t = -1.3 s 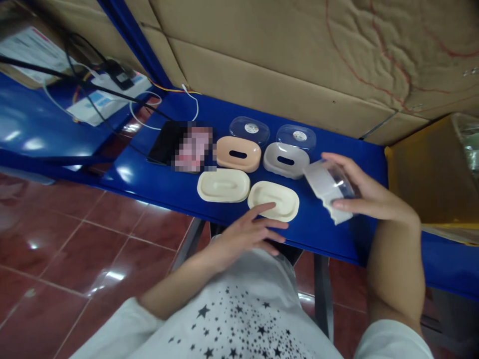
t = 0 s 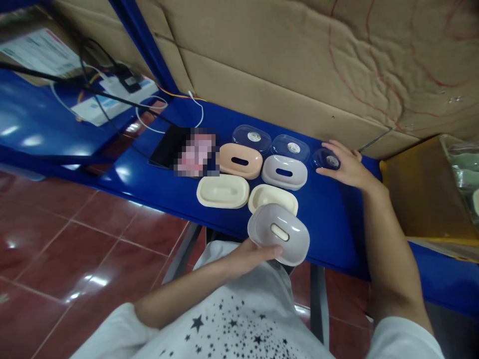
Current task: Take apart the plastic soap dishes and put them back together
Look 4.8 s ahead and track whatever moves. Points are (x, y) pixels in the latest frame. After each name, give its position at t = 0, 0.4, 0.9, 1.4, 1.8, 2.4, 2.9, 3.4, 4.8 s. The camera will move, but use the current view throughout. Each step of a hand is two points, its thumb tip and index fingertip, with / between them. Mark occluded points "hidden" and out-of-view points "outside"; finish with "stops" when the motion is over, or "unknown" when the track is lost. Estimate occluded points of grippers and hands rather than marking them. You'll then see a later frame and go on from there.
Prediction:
grey slotted soap dish tray: (284, 173) (284, 173) (284, 173) (284, 173) (284, 173) (284, 173) (284, 173) (284, 173) (277, 206)
grey slotted soap dish tray: (279, 233) (275, 224) (304, 223) (326, 189) stops
cream soap dish base: (272, 198) (272, 198) (272, 198) (272, 198) (272, 198) (273, 205) (267, 230) (261, 228) hidden
cream soap dish base: hidden hidden (266, 239) (263, 237) (304, 241) (329, 226) (320, 222) stops
left hand: (284, 249)/(287, 231) (282, 238)/(295, 225) (284, 258)/(289, 244) (279, 246)/(282, 222) (269, 268)/(285, 243) (261, 222)/(266, 215) (233, 239)/(246, 210) (248, 217)/(260, 216) (258, 193)/(270, 190)
right hand: (316, 167)/(320, 146) (274, 263)/(270, 226) (325, 249)/(312, 222) (308, 231)/(310, 202) (318, 254)/(307, 239) (315, 234)/(317, 214) (288, 245)/(277, 238) (270, 266)/(259, 252) (284, 174)/(281, 151)

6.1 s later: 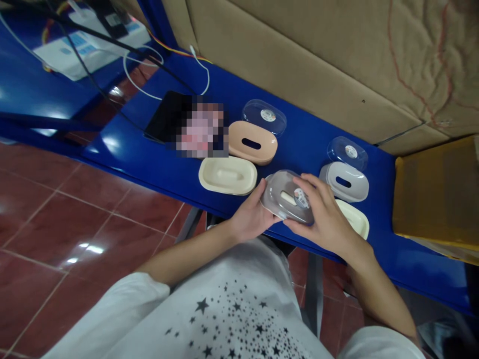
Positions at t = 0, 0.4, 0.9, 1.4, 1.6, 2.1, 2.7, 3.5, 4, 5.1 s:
peach slotted soap dish tray: (252, 143) (252, 143) (252, 143) (252, 143) (252, 143) (243, 153) (244, 172) (246, 174) (248, 175) (243, 175)
grey slotted soap dish tray: (287, 199) (288, 190) (302, 146) (306, 146) stops
cream soap dish base: (228, 176) (228, 176) (228, 176) (232, 177) (229, 200) (232, 194) (240, 194) hidden hidden hidden
clear lid with sticker: (265, 117) (265, 117) (265, 117) (265, 117) (265, 117) (265, 117) (265, 117) (265, 117) (250, 130) (244, 170)
clear lid with sticker: (290, 194) (291, 185) (305, 141) (309, 140) stops
left hand: (265, 178)/(289, 178) (263, 174)/(287, 174) (269, 197)/(287, 201) (212, 201)/(239, 195) (192, 187)/(228, 181) (199, 184)/(225, 177) (213, 170)/(242, 164) (217, 163)/(242, 158) (213, 162)/(243, 159) (213, 162)/(244, 156)
right hand: (285, 217)/(291, 178) (285, 208)/(293, 166) (295, 162)/(308, 123) (247, 197)/(242, 195) (241, 220)/(236, 211) (251, 170)/(245, 161) (259, 195)/(240, 183) (257, 156)/(249, 141) (251, 156)/(247, 119) (250, 198)/(242, 154)

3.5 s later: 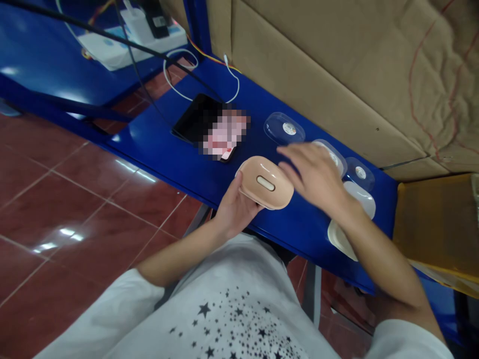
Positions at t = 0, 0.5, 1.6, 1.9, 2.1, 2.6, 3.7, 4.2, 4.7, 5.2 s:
peach slotted soap dish tray: (266, 182) (267, 184) (264, 183) (265, 184) (265, 183) (266, 183) (280, 142) stops
grey slotted soap dish tray: (360, 200) (360, 200) (360, 200) (360, 200) (360, 200) (360, 200) (360, 200) (360, 200) (359, 200) (315, 212)
cream soap dish base: (344, 240) (344, 240) (344, 240) (344, 240) (344, 240) (344, 240) (344, 240) (347, 234) (313, 216) (293, 223)
clear lid with sticker: (284, 130) (275, 142) (266, 178) (267, 179) (267, 179) (268, 179) (282, 136) stops
left hand: (241, 169)/(263, 167) (238, 167)/(264, 167) (238, 167)/(265, 164) (239, 167)/(265, 166) (240, 166)/(266, 165) (242, 168)/(268, 168) (255, 177)/(270, 174) (292, 205)/(302, 206) (292, 192)/(302, 196) (289, 187)/(308, 197)
right hand: (279, 167)/(273, 152) (273, 166)/(274, 131) (266, 205)/(269, 165) (266, 205)/(270, 165) (266, 206)/(270, 165) (264, 206)/(266, 166) (302, 181)/(303, 150) (321, 245)/(320, 233) (339, 213)/(342, 195) (299, 232)/(307, 208)

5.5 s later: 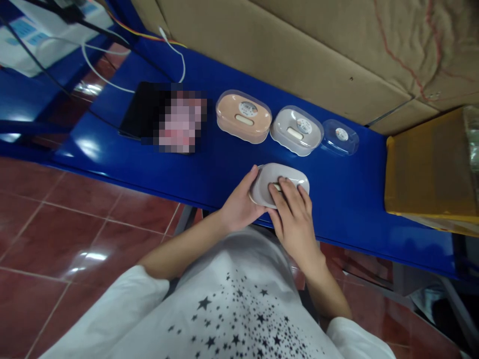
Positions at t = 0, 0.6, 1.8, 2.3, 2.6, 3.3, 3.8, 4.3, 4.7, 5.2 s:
grey slotted soap dish tray: (280, 185) (277, 186) (299, 190) (291, 188) (286, 183) (282, 181) (280, 181) (278, 181) (281, 181) (284, 184)
clear lid with sticker: (340, 137) (340, 137) hidden (288, 181) (287, 179) (284, 177) (283, 176) (282, 176) (286, 174) (288, 174)
left hand: (259, 165)/(281, 168) (258, 166)/(279, 169) (258, 168)/(278, 167) (262, 173)/(266, 159) (260, 172)/(267, 158) (256, 171)/(266, 158) (254, 169)/(264, 158) (255, 168)/(263, 157) (258, 168)/(266, 157) (261, 171)/(267, 165)
right hand: (272, 209)/(270, 182) (282, 204)/(278, 179) unknown

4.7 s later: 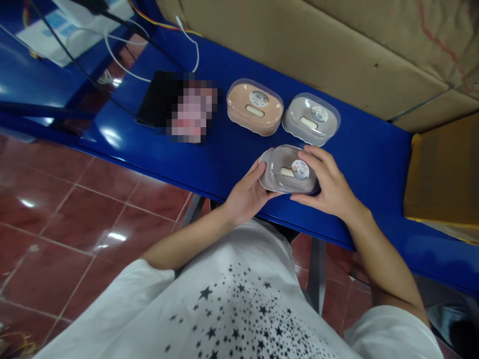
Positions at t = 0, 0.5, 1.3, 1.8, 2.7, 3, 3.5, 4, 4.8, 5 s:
peach slotted soap dish tray: (254, 110) (254, 110) (254, 110) (254, 110) (254, 110) (254, 110) (254, 110) (254, 110) (246, 121) (245, 120)
grey slotted soap dish tray: (311, 122) (311, 122) (311, 122) (311, 122) (291, 177) (289, 173) (283, 170) (295, 147) (305, 152) (305, 152)
grey slotted soap dish tray: (287, 172) (290, 174) (353, 172) (376, 163) stops
cream soap dish base: hidden hidden hidden hidden hidden hidden (284, 188) (267, 181) (285, 187) (285, 187)
clear lid with sticker: (256, 101) (256, 101) (256, 101) (256, 101) (256, 101) (256, 101) (256, 101) (256, 101) (244, 105) (264, 82)
clear lid with sticker: (314, 114) (314, 114) (314, 114) (314, 114) (311, 125) (325, 116) stops
clear lid with sticker: (294, 168) (296, 167) (359, 167) (366, 164) (384, 158) stops
left hand: (266, 160)/(274, 150) (268, 163)/(275, 157) (277, 174)/(290, 167) (276, 175)/(286, 170) (266, 160)/(286, 160) (260, 157)/(281, 158) (265, 161)/(281, 161) (262, 197)/(247, 153) (220, 139)/(240, 140) (242, 159)/(242, 138)
right hand: (290, 198)/(296, 151) (291, 202)/(299, 150) (344, 191)/(362, 152) (306, 148)/(326, 95) (301, 149)/(313, 110) (296, 152)/(292, 131) (282, 181)/(279, 181) (290, 164)/(286, 152) (243, 126)/(242, 96) (260, 112)/(264, 77)

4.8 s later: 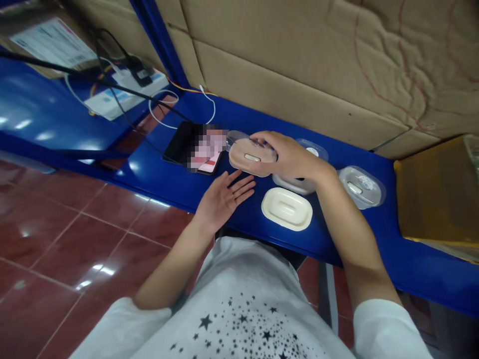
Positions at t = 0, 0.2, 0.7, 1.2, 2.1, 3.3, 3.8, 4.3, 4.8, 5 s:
peach slotted soap dish tray: (252, 158) (251, 157) (252, 172) (244, 164) (251, 160) (256, 159) stops
grey slotted soap dish tray: (360, 188) (360, 188) (360, 188) (360, 188) (360, 188) (297, 224) (280, 207) (367, 198) (350, 197) (350, 197)
cream soap dish base: hidden hidden hidden hidden hidden hidden hidden (295, 230) (306, 245) (304, 244)
clear lid with sticker: (251, 147) (265, 128) (267, 138) stops
clear lid with sticker: (364, 184) (364, 184) (364, 184) (364, 184) (364, 184) (346, 173) (358, 172) stops
left hand: (231, 172)/(246, 171) (249, 188)/(249, 170) (247, 192)/(253, 184) (232, 200)/(232, 190) (240, 217)/(240, 213) (309, 253)/(306, 212) unknown
right hand: (250, 162)/(249, 139) (262, 149)/(265, 124) (268, 144)/(266, 133) (246, 182)/(240, 173) (267, 165)/(260, 157) (330, 184)/(341, 156) (288, 243)/(277, 209) (372, 232)/(380, 202) (329, 247)/(330, 216) (308, 281)/(309, 242)

